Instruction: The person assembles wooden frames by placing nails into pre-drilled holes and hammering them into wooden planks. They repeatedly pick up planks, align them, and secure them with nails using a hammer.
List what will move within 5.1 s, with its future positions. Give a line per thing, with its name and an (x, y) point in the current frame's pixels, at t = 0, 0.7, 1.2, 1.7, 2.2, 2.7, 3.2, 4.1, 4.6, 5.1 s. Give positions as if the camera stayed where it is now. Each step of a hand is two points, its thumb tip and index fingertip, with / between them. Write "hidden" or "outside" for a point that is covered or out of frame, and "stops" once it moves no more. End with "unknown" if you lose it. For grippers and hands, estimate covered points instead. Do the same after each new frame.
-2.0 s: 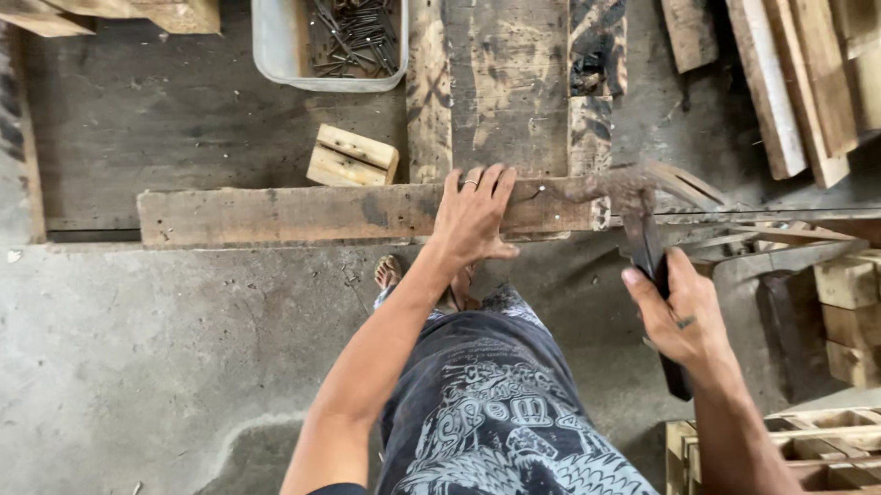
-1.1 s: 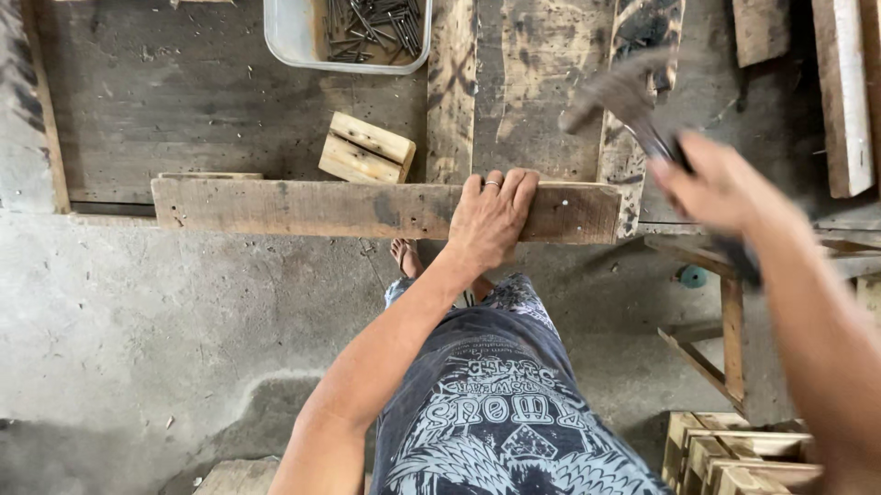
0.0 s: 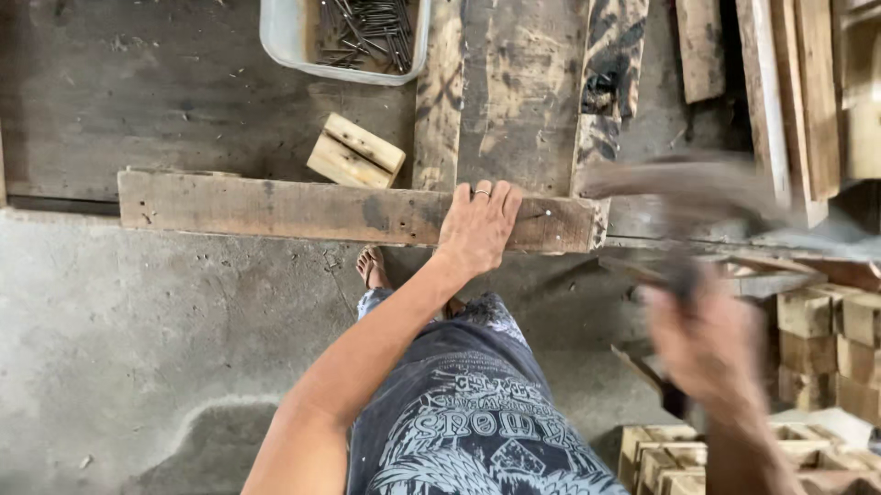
rusty claw hammer with black handle: (684, 247) (835, 352) (830, 368) (793, 371) (806, 266) (698, 247) (614, 251) (622, 228) hidden hidden
long weathered wooden plank assembly: (361, 212) (361, 206) (363, 203) (364, 200) (362, 195) (365, 195) (364, 193) (377, 194) stops
left hand: (492, 236)/(510, 189) (498, 241)/(511, 184) (500, 238)/(512, 185) (499, 237)/(513, 178) (502, 228)/(516, 161) (502, 229)/(519, 148) (502, 221)/(521, 146) (382, 32)/(387, 7) outside outside
right hand: (659, 292)/(683, 282) (818, 380)/(834, 349) (857, 399)/(855, 359) (792, 359)/(796, 335) (715, 310)/(734, 303) (653, 283)/(670, 281) (601, 285)/(620, 281) (586, 248)/(614, 250) unknown

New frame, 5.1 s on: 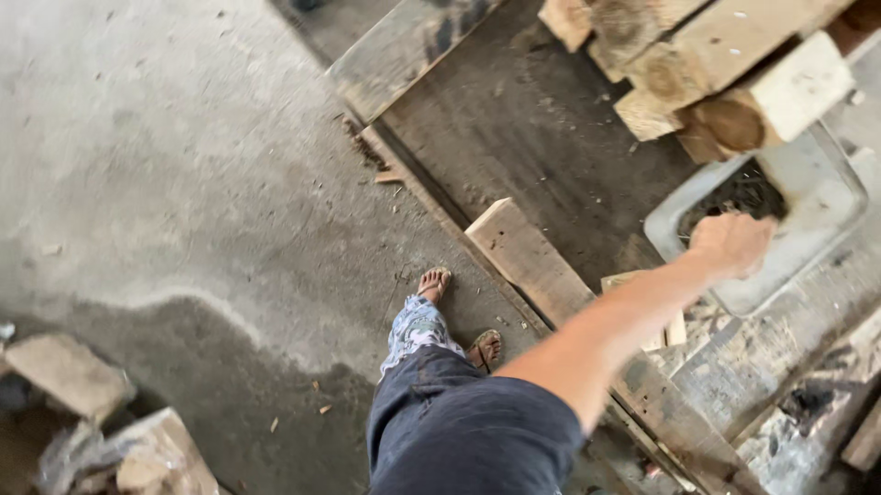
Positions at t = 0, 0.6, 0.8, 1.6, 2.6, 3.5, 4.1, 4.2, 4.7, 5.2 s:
rusty claw hammer with black handle: hidden (735, 494) (658, 346) (634, 344) (604, 331) (689, 311) (731, 403) (562, 307) (567, 299) (570, 296)
long weathered wooden plank assembly: (613, 351) (613, 351) (608, 370) (618, 373) (618, 373) (615, 359) (611, 358) (616, 366) (623, 360) (612, 349)
small bunch of steel nails: hidden (541, 221) (537, 219) (474, 210) (507, 234) (498, 211) (497, 209) (500, 206) stops
left hand: (760, 246)/(772, 238) (532, 227)/(527, 221) (527, 225)/(524, 218) (494, 215)/(502, 199) (519, 238)/(527, 227) (516, 211)/(520, 204) (517, 204)/(521, 211) (518, 204)/(521, 207) (521, 198)/(526, 198) (521, 202)/(525, 199)
right hand: (668, 459)/(679, 467) outside (633, 376)/(641, 371) (609, 367)/(620, 355) (580, 368)/(591, 361) (611, 349)/(633, 337) (650, 373)/(685, 364) (556, 332)/(577, 329) (570, 337)/(596, 342) (604, 348)/(637, 339)

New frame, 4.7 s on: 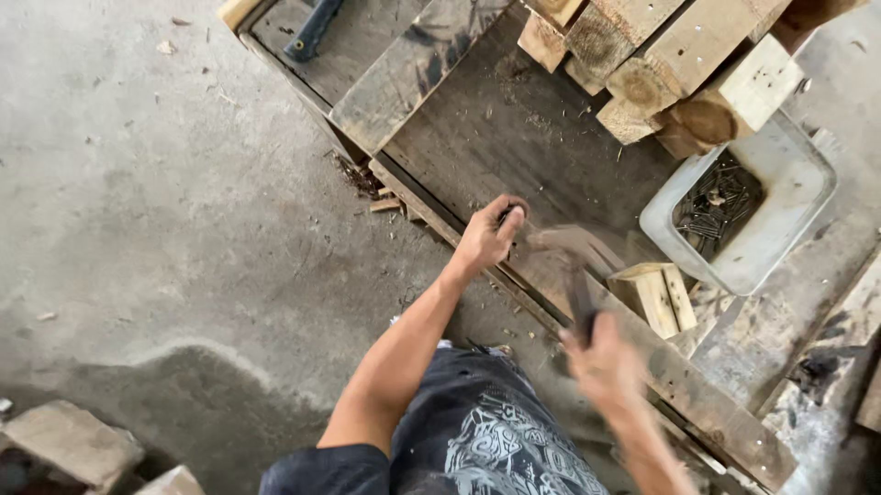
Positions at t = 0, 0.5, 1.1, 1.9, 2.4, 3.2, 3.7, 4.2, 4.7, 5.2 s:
rusty claw hammer with black handle: (578, 296) (580, 293) (583, 290) (638, 310) (773, 433) (733, 427) (733, 418) (750, 425) (759, 422) (763, 412)
long weathered wooden plank assembly: (640, 346) (627, 338) (641, 345) (631, 338) (565, 338) (585, 352) (572, 342) (583, 346) (593, 345) (604, 339)
small pale wooden block: (654, 298) (654, 298) (654, 298) (654, 298) (654, 298) (654, 298) (631, 296) (618, 334) (608, 322) (597, 326)
small bunch of steel nails: (507, 212) (505, 214) (508, 208) (486, 205) hidden hidden hidden hidden hidden hidden
left hand: (521, 207)/(524, 207) (521, 211)/(524, 208) (522, 207)/(523, 202) (509, 202)/(509, 175) outside (475, 210)/(442, 188) (613, 292)/(620, 257) (612, 326)/(595, 310) (626, 345)/(610, 323) (635, 343)/(616, 320)
right hand: (588, 331)/(612, 333) (621, 336)/(650, 323) (588, 327)/(612, 324) (628, 351)/(647, 345) (733, 440)/(752, 445) (702, 439)/(725, 454) (701, 429)/(720, 445) (716, 435)/(734, 447) (723, 435)/(743, 446) (730, 433)/(747, 444)

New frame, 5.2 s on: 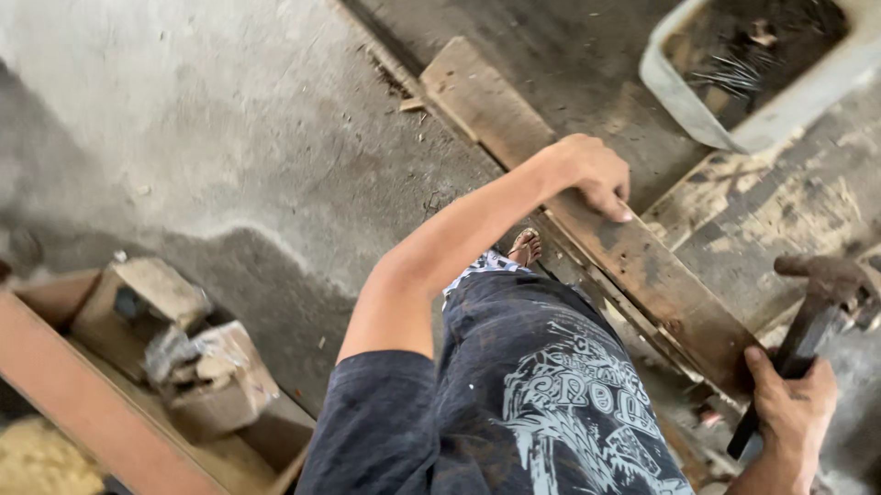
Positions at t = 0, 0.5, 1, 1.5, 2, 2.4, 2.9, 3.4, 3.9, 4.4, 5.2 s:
rusty claw hammer with black handle: (805, 337) (826, 316) (846, 346) (646, 315) (631, 295) (613, 297) (610, 295) (624, 299) (619, 323) (617, 320) (613, 318)
long weathered wooden plank assembly: (606, 231) (612, 205) (598, 216) (599, 221) (605, 223) (601, 235) stops
steel nail: hidden hidden hidden hidden hidden hidden hidden (724, 45) (603, 134) (535, 206) (454, 293)
left hand: (625, 223)/(616, 203) (504, 67)/(479, 28) (559, 112)/(568, 64) (623, 167)/(645, 125) (624, 164)/(639, 119) (714, 59)/(727, 47) (691, 74)/(695, 68) (738, 60)/(755, 39) (632, 103)/(644, 107) (464, 267)/(468, 260) (457, 302)/(471, 301)
right hand: (753, 356)/(773, 372) (767, 334)/(785, 339) (773, 368)/(809, 383) (611, 337)/(639, 350) (597, 331)/(627, 337) (585, 336)/(614, 341) (587, 335)/(614, 330) (591, 331)/(615, 333) (587, 337)/(610, 353) (583, 327)/(607, 345) (575, 318)/(598, 334)

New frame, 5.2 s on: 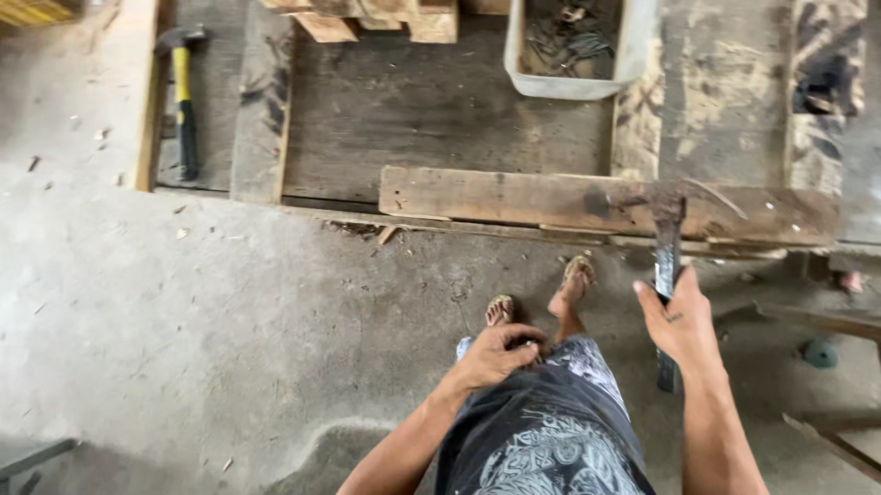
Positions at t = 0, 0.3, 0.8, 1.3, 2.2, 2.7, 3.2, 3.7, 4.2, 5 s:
rusty claw hammer with black handle: (666, 261) (655, 265) (648, 271) (651, 270) (679, 273) (664, 266) (674, 284) (730, 328) (654, 335) (645, 339)
long weathered wooden plank assembly: (603, 206) (603, 206) (603, 206) (603, 206) (603, 206) (603, 206) (603, 206) (590, 215) stops
steel nail: (526, 344) (529, 315) (534, 260) (534, 222) (575, 205) (579, 210) (581, 209) stops
left hand: (534, 349)/(545, 340) (538, 325)/(545, 322) (534, 268)/(541, 268) (547, 232)/(551, 229) (559, 220)/(576, 212) (562, 224)/(579, 213) (573, 222)/(585, 208) (576, 193)/(568, 193) (575, 197)/(579, 181) (575, 202)/(584, 186)
right hand: (637, 285)/(668, 283) (631, 289)/(661, 287) (629, 294)/(654, 294) (628, 291)/(656, 295) (663, 305)/(682, 302) (653, 309)/(681, 283) (660, 321)/(684, 305) (702, 350)/(715, 352) (641, 358)/(657, 358) (631, 362)/(651, 367)

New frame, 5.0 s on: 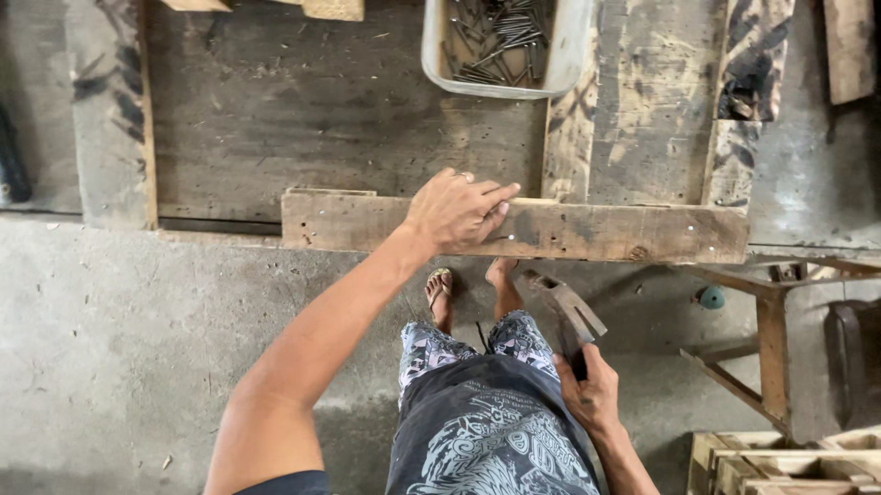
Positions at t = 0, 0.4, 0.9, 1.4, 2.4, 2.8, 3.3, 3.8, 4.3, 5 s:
rusty claw hammer with black handle: (571, 333) (571, 353) (575, 339) (543, 379) (572, 366) (594, 382) (605, 393) (608, 380) (598, 390) (609, 346)
long weathered wooden plank assembly: (515, 228) (506, 232) (526, 232) (532, 229) (526, 204) (508, 202) (502, 198) (518, 208) (520, 218) (521, 236)
left hand: (503, 211)/(512, 189) (491, 222)/(501, 192) (483, 223)/(499, 199) (459, 290)/(434, 297) (424, 210)/(416, 190) (579, 273)/(557, 283) (601, 213)/(580, 198) (596, 311)/(570, 309) (472, 260)/(476, 178) (481, 275)/(492, 196)
right hand: (558, 357)/(576, 360) (559, 371)/(576, 372) (567, 346)/(562, 350) (525, 386)/(523, 386) (560, 389)/(561, 396) (581, 400)/(582, 407) (592, 408)/(592, 414) (593, 401)/(595, 407) (583, 409)/(586, 418) (585, 378)/(600, 370)

